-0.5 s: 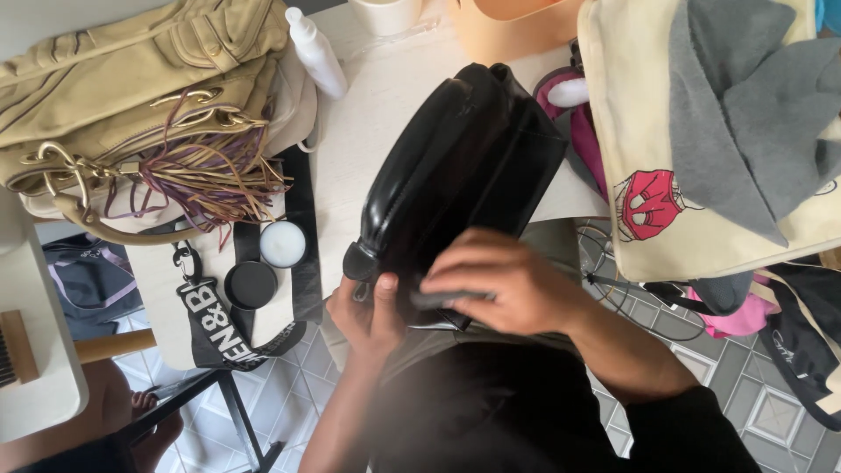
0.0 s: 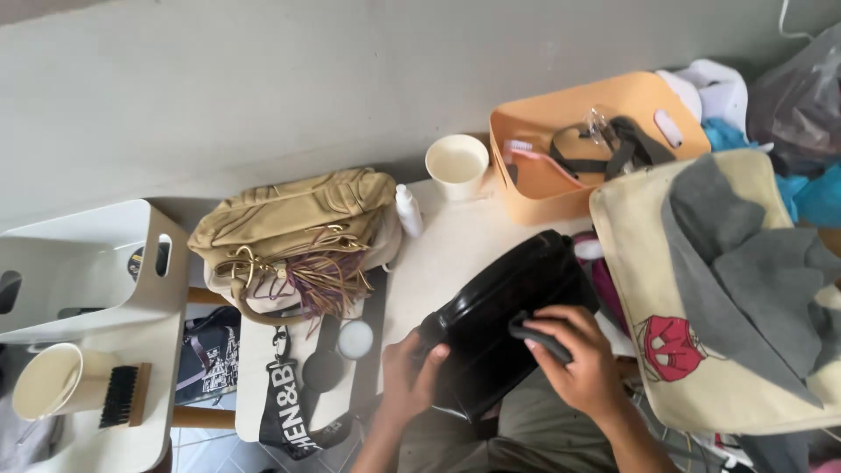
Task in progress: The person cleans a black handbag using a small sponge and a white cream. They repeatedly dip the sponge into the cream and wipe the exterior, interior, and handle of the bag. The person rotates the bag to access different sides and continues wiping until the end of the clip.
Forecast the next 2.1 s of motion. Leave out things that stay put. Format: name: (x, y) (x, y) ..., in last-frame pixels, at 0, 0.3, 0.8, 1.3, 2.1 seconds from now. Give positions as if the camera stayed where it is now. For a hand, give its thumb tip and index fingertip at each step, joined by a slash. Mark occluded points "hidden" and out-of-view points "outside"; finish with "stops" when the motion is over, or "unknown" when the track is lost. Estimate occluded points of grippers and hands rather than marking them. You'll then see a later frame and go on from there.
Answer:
black leather handbag: (502, 315) (511, 334) (489, 291) (463, 278) (462, 273)
small dark gray sponge: (541, 340) (488, 414) (501, 380) (517, 267) (497, 283)
left hand: (443, 345)/(439, 352) (452, 351)/(452, 340) (460, 336)/(448, 305) (418, 319)/(424, 322) (415, 316)/(422, 324)
right hand: (533, 340)/(528, 325) (490, 415)/(481, 399) (498, 382)/(488, 357) (518, 268)/(513, 250) (494, 282)/(493, 268)

